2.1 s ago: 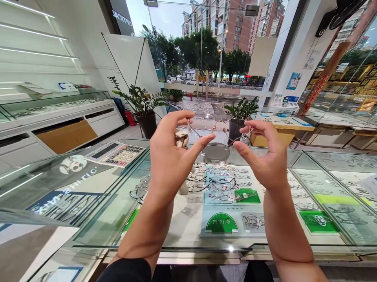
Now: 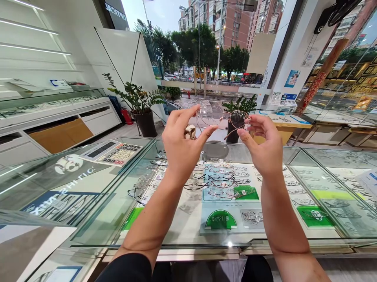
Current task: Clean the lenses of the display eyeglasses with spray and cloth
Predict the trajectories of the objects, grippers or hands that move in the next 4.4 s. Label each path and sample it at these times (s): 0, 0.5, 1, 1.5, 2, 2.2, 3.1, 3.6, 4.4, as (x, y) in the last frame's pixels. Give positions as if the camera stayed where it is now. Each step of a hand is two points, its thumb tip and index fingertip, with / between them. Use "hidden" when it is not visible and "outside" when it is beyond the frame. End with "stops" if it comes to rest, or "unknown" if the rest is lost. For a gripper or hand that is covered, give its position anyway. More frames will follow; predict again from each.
beige cleaning cloth: (190, 132) (193, 158) (192, 158) (189, 132) (191, 153) (192, 157) (186, 129) (190, 134) (191, 132)
right hand: (240, 131)/(248, 117) (240, 131)/(250, 114) (240, 131)/(250, 114) (240, 131)/(248, 113) (242, 130)/(252, 111) (242, 130)/(251, 110) (253, 125)/(251, 112) (263, 121)/(255, 115) (264, 121)/(253, 118)

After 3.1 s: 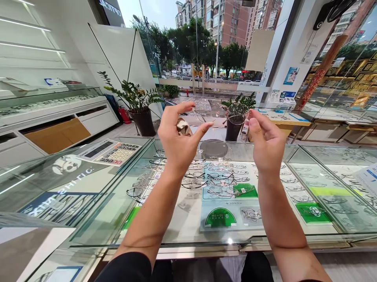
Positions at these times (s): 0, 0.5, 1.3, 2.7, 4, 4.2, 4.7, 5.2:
rose-gold round wire eyeglasses: (220, 114) (226, 116) (226, 117) (227, 116) (229, 134) (209, 140) (190, 157) (187, 157)
beige cleaning cloth: (183, 128) (188, 132) (189, 130) (202, 155) (205, 212) (205, 219) (198, 223) (197, 222)
left hand: (214, 123)/(194, 104) (216, 127)/(197, 107) (219, 128)/(201, 105) (217, 126)/(198, 108) (226, 225)/(221, 211) (226, 235)/(223, 228) (222, 235)/(217, 236) (224, 234)/(217, 234)
right hand: (252, 122)/(250, 110) (262, 119)/(254, 113) (263, 119)/(251, 116) (262, 117)/(253, 119) (231, 135)/(235, 132) (210, 146)/(213, 144) (196, 156)/(196, 156) (194, 159)/(195, 158)

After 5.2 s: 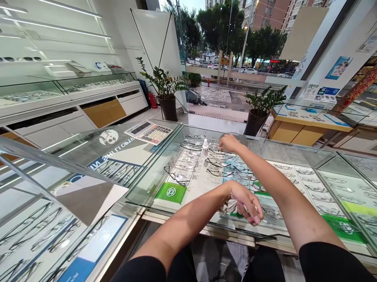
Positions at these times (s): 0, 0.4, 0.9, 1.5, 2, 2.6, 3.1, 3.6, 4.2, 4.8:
thin silver wire eyeglasses with dark tips: hidden (220, 150) (233, 132) (245, 151) (244, 155) (247, 152) (248, 153) (247, 154) (260, 147) (263, 146)
beige cleaning cloth: (231, 207) (232, 206) (229, 201) (227, 183) (225, 184) (227, 184) (228, 183) (230, 179) (229, 188) (227, 190)
left hand: (260, 223)/(249, 222) (259, 222)/(247, 221) (257, 208)/(242, 202) (240, 145)/(232, 153) (247, 156)/(242, 156) (248, 154)/(244, 153) (245, 152)/(242, 152) (233, 142)/(234, 143) (253, 162)/(256, 154) (254, 169)/(255, 160)
right hand: (220, 149)/(221, 148) (222, 140)/(221, 141) (237, 134)/(235, 135) (255, 155)/(251, 155) (248, 160)/(244, 160) (249, 155)/(250, 154) (256, 156)/(256, 157) (262, 155)/(261, 158) (270, 153)/(268, 154) (268, 153)/(267, 154)

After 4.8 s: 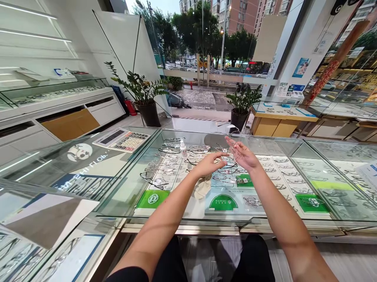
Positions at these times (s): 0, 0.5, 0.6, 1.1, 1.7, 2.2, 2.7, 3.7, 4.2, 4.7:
thin silver wire eyeglasses with dark tips: (232, 141) (240, 137) (240, 137) (241, 135) (238, 137) (222, 145) (221, 146) (231, 141) (232, 141) (238, 136)
beige cleaning cloth: (203, 186) (213, 182) (215, 180) (215, 186) stops
small white spray bottle: (183, 148) (183, 148) (183, 148) (181, 143) (204, 143) (208, 153) (207, 152) (183, 142) (182, 146) (185, 147)
left hand: (227, 162)/(229, 155) (224, 163)/(222, 148) (228, 163)/(225, 149) (190, 145)/(180, 136) (209, 142)/(207, 139) (212, 144)/(212, 155) (214, 147)/(211, 157) (190, 139)/(187, 140) (189, 148)/(180, 144) (230, 177)/(223, 172)
right hand: (235, 146)/(236, 147) (245, 141)/(245, 142) (245, 141)/(245, 142) (246, 140)/(246, 141) (240, 143)/(239, 143) (221, 154)/(222, 156) (218, 156)/(220, 159) (231, 146)/(232, 147) (231, 146)/(232, 148) (238, 142)/(239, 143)

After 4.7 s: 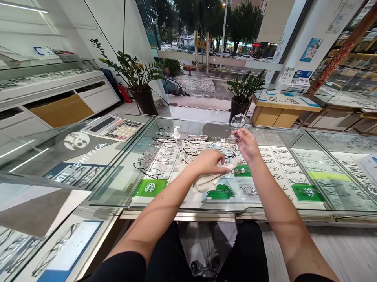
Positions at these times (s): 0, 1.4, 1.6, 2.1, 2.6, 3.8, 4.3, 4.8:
beige cleaning cloth: (210, 179) (221, 145) (221, 147) (219, 145) (222, 147) (223, 156) stops
left hand: (227, 168)/(220, 163) (221, 142)/(221, 149) (222, 142)/(221, 147) (215, 135)/(212, 140) (221, 140)/(216, 144) (227, 144)/(222, 141) (227, 143)/(223, 142) (223, 139)/(218, 142)
right hand: (237, 131)/(238, 133) (244, 131)/(243, 134) (239, 134)/(239, 136) (241, 132)/(240, 133) (236, 132)/(236, 133) (232, 134)/(231, 136) stops

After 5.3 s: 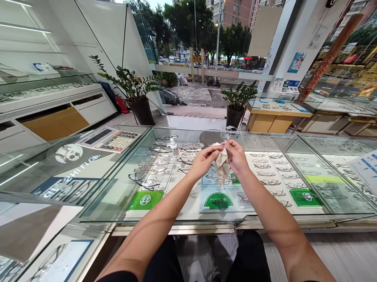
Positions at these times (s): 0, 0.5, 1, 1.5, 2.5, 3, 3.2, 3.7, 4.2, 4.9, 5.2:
thin silver wire eyeglasses with dark tips: (227, 138) (222, 140) (221, 141) (222, 140) (220, 141) (220, 140) (220, 140) (220, 140) (214, 142) (212, 148) (210, 150)
beige cleaning cloth: (221, 164) (220, 165) (217, 167) (221, 165) (213, 168) (217, 164) (213, 167) (213, 167) (208, 157) (212, 155) (208, 159)
left hand: (221, 151)/(223, 151) (225, 154)/(221, 152) (225, 155)/(223, 152) (220, 151)/(221, 158) (219, 149)/(223, 148) (225, 158)/(224, 149) (221, 151)/(222, 148) (222, 156)/(222, 152) (202, 140)/(211, 143) (215, 151)/(212, 141) (214, 148)/(210, 149)
right hand: (225, 143)/(225, 145) (222, 145)/(223, 147) (221, 145)/(221, 149) (222, 145)/(222, 147) (219, 147)/(219, 149) (222, 144)/(220, 146) (219, 148)/(220, 148) (220, 147)/(220, 148) (220, 149)/(219, 153) (216, 153)/(216, 155) (211, 158)/(211, 159)

